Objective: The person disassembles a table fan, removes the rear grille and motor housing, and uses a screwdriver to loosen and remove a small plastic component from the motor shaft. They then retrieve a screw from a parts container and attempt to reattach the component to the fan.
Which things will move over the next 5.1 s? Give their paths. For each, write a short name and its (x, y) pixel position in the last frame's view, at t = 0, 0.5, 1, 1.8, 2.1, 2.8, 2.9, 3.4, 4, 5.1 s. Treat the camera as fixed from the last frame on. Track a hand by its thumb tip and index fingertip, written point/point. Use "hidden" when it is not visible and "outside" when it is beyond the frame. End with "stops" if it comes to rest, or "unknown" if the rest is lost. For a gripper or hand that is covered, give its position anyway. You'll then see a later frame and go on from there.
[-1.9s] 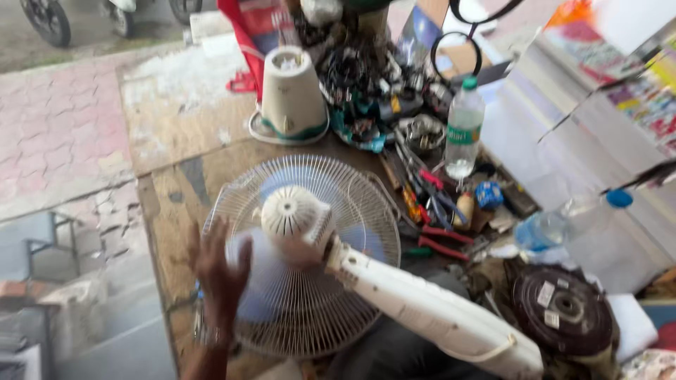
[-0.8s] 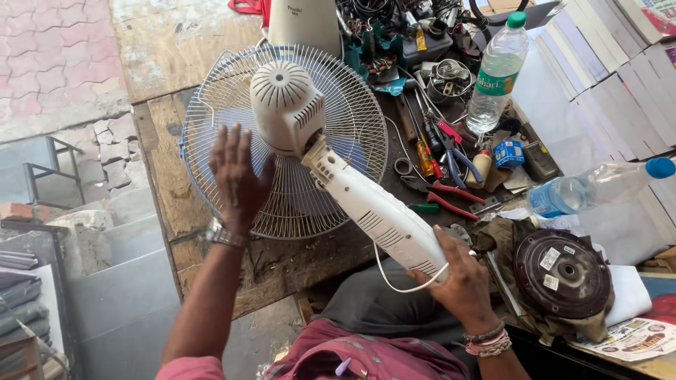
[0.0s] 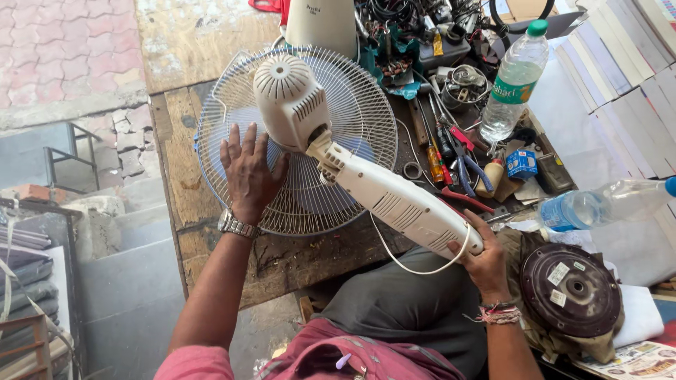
white table fan: (313, 150) (314, 144) (310, 159) (307, 183) (312, 177) stops
white knob with metal bolt: (326, 179) (326, 179) (326, 179) (326, 179) (326, 179) (326, 179) (326, 179) (364, 185) (356, 183) (356, 183)
left hand: (284, 155)/(263, 133) (280, 133)/(247, 100) (274, 99)/(261, 79) (295, 143)/(280, 128) (304, 139)/(286, 127) (309, 146)/(290, 131) (306, 142)/(288, 129) stops
right hand: (443, 245)/(463, 211) (476, 206)/(479, 195) (486, 189)/(490, 181) (471, 132)/(467, 131) (499, 104)/(521, 107) (476, 116)/(473, 122) (481, 131)/(495, 130) (359, 182)/(351, 183) (372, 179)/(369, 185) (396, 178)/(376, 194)

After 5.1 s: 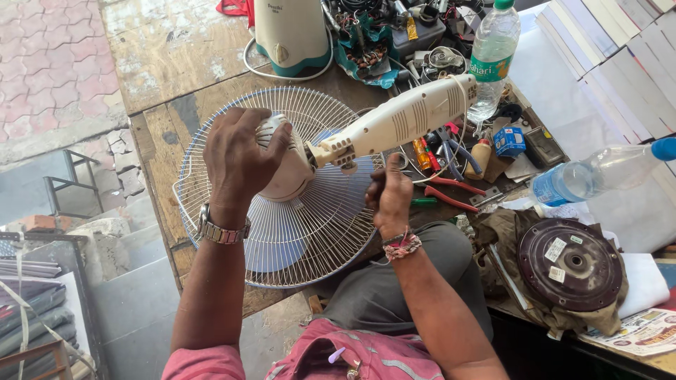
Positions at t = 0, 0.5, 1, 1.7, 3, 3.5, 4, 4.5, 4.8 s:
white knob with metal bolt: (349, 168) (349, 168) (353, 168) (353, 175) (359, 185) (372, 183) (385, 195) (369, 217) (368, 215)
small white plastic sleeve: hidden hidden hidden hidden hidden (372, 173) (371, 192) (362, 206) (356, 206)
left hand: (288, 127)/(267, 116) (287, 128)/(268, 118) (288, 129)/(267, 118) (289, 131)/(267, 121) (282, 128)/(265, 119) (285, 130)/(267, 121) (301, 168)/(293, 160) (358, 226)/(364, 203) (356, 219)/(355, 214)
right hand: (389, 157)/(370, 177) (381, 155)/(365, 176) (364, 159)/(355, 172) (338, 181)/(362, 166) (347, 188)/(358, 182) (369, 193)/(371, 173) (372, 201)/(390, 181) (369, 226)/(361, 206) (361, 228)/(364, 206)

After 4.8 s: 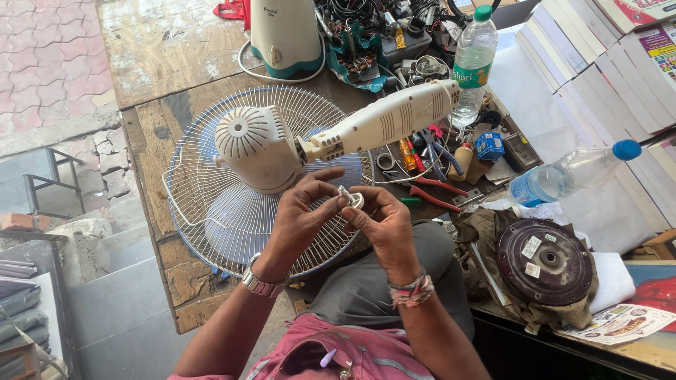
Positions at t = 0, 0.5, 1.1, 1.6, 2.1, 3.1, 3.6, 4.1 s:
white table fan: (294, 166) (294, 166) (294, 166) (294, 166) (294, 166) (274, 179) (272, 179) (278, 180)
white knob with metal bolt: (355, 199) (376, 191) (375, 195) (382, 194) (387, 213) (458, 192) stops
small white plastic sleeve: (343, 191) (320, 183) (332, 193) (336, 197) hidden hidden hidden hidden
left hand: (343, 202)/(343, 198) (319, 192)/(321, 193) (333, 201)/(330, 198) (337, 206)/(335, 202) (318, 207)/(315, 200) (257, 122)/(246, 112) (261, 124)/(244, 111) (269, 126)/(251, 112)
right hand: (348, 212)/(351, 191) (368, 202)/(374, 184) (362, 205)/(380, 185) (371, 203)/(387, 185) (405, 199)/(398, 199) (421, 218)/(426, 209) (498, 235)/(507, 231) (489, 227)/(497, 223)

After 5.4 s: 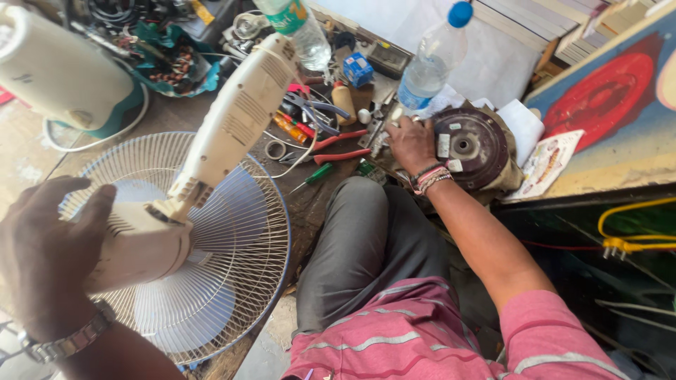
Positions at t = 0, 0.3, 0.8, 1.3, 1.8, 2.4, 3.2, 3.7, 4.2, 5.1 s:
white table fan: (177, 227) (178, 226) (166, 225) (174, 218) (178, 217) (173, 218) (173, 219) (173, 217) stops
small beige plastic hinge piece: hidden (393, 128) (264, 165) (266, 127) (267, 133) (223, 190) (213, 185) stops
left hand: (106, 193)/(79, 191) (110, 189)/(85, 187) (132, 180)/(101, 161) (202, 152)/(184, 147) (203, 155)/(191, 152) (197, 157)/(191, 150) (195, 158)/(185, 154) (197, 157)/(187, 152) stops
right hand: (387, 141)/(388, 129) (390, 129)/(389, 121) (269, 173)/(265, 162) (271, 125)/(258, 118) (268, 140)/(264, 130) (216, 200)/(218, 195) (208, 193)/(211, 183) (212, 186)/(208, 188) (212, 194)/(226, 179) (206, 198)/(215, 185)

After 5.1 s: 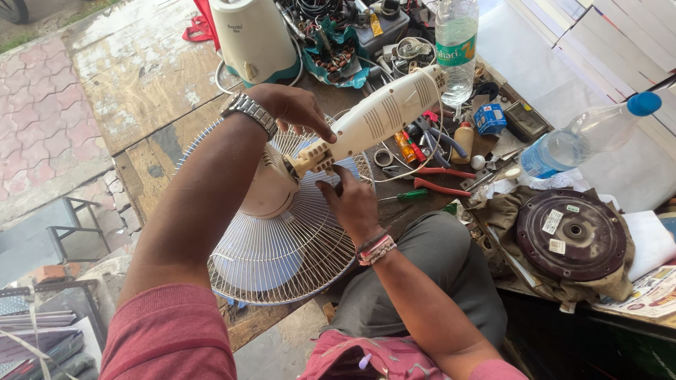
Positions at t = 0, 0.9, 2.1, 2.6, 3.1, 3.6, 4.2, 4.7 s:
small beige plastic hinge piece: (328, 170) (327, 172) (326, 170) (328, 167) (330, 170) (332, 177) (486, 179) hidden
left hand: (332, 140)/(321, 131) (332, 138)/(325, 136) (323, 153)/(315, 151) (324, 153)/(313, 147) (325, 155)/(313, 147) (324, 153)/(313, 149) (320, 156)/(314, 156) (320, 155)/(313, 156)
right hand: (323, 178)/(331, 171) (323, 178)/(330, 170) (334, 162)/(326, 170) (331, 167)/(328, 172) (336, 175)/(328, 177) (320, 181)/(330, 169) (482, 173)/(483, 174) (479, 171)/(482, 153)

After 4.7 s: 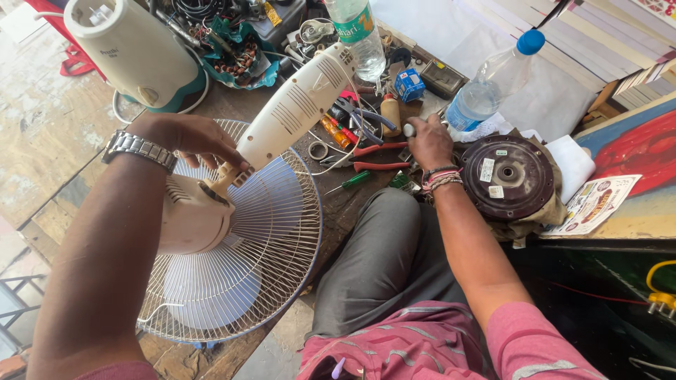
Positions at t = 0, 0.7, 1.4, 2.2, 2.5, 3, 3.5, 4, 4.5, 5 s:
white table fan: (217, 205) (221, 198) (222, 197) (220, 197) stops
white knob with metal bolt: (409, 130) (276, 179) (269, 180) (259, 178) stops
left hand: (244, 164)/(241, 165) (250, 159)/(243, 156) (250, 159)/(244, 155) (249, 160)/(245, 155) (250, 160)/(244, 153) (249, 159)/(245, 152) (249, 158)/(244, 152) (249, 158)/(248, 151) (250, 157)/(247, 149) (251, 156)/(244, 147)
right hand: (412, 135)/(410, 117) (277, 191)/(281, 170) (267, 191)/(277, 167) (263, 172)/(264, 178) (253, 184)/(271, 173) (260, 172)/(270, 171) (253, 183)/(270, 167) (252, 180)/(270, 169) (253, 174)/(268, 166) (250, 182)/(272, 164)

